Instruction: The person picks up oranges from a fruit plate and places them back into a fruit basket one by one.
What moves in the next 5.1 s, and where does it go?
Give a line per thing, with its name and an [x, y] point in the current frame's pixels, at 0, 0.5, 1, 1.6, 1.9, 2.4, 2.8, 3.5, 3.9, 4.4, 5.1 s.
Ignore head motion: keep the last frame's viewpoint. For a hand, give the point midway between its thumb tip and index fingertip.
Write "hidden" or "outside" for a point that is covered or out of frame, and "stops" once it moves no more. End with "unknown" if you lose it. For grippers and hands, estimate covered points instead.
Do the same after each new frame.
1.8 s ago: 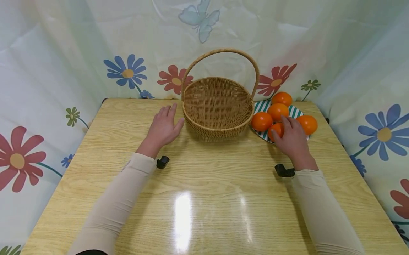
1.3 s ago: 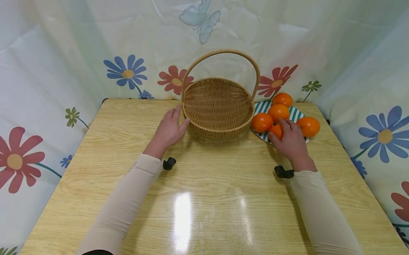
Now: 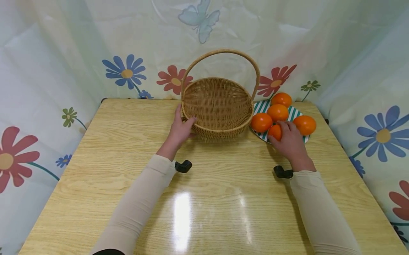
orange: [277, 132] [281, 128] [281, 119] [272, 113] [266, 110] [257, 107] [249, 107] [235, 114] [217, 119] stops
right hand: [284, 129] [288, 123] [287, 115] [278, 108] [272, 105] [262, 102] [255, 102] [249, 104] [251, 104] [259, 106] [265, 110]

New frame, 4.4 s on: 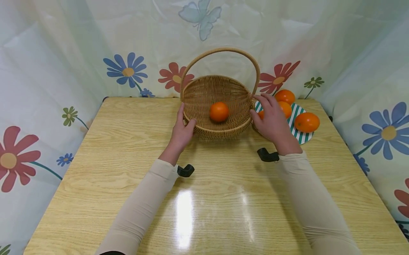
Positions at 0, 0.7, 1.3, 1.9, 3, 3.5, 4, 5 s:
orange: [263, 118] [263, 118] [263, 121] [262, 120] [265, 120] [267, 117] [269, 114] [270, 108]
right hand: [261, 103] [268, 108] [269, 114] [268, 117] [272, 118] [274, 115] [276, 111] [276, 106]

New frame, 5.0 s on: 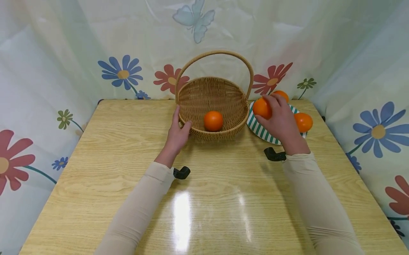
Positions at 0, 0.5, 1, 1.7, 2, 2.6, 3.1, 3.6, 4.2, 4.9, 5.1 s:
orange: [263, 108] [260, 106] [258, 105] [254, 103] [251, 102] [247, 104] [246, 104] [218, 107] stops
right hand: [269, 106] [267, 105] [264, 102] [260, 101] [257, 101] [253, 101] [252, 103] [252, 104] [257, 106] [266, 107] [269, 107]

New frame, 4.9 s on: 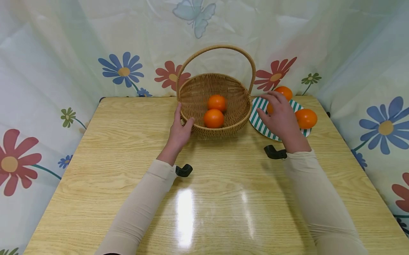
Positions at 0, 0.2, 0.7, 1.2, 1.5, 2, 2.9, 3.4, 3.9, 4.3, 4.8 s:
orange: [305, 119] [305, 119] [305, 119] [305, 119] [305, 119] [305, 119] [305, 119] [304, 119] [304, 119] [302, 116] [299, 113]
right hand: [268, 103] [271, 103] [279, 103] [288, 99] [297, 95] [303, 98] [307, 103] [309, 112] [308, 113] [306, 109] [304, 106]

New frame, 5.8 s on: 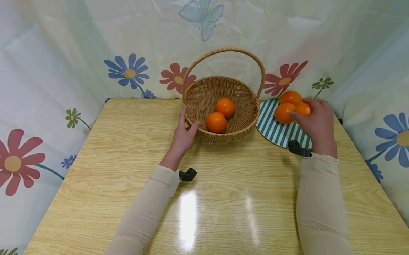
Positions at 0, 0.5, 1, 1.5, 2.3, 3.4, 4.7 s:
orange: [303, 111] [299, 109] [293, 108] [290, 106] [281, 105] [263, 106] [228, 122]
right hand: [307, 105] [303, 102] [297, 101] [292, 100] [283, 98] [264, 102] [254, 107]

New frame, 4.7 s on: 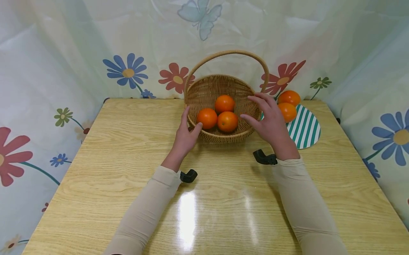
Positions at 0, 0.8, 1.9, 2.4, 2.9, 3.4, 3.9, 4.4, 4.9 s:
right hand: [254, 108] [258, 106] [289, 98] [291, 100] [291, 103] [290, 105] [291, 108] [290, 107] [292, 104]

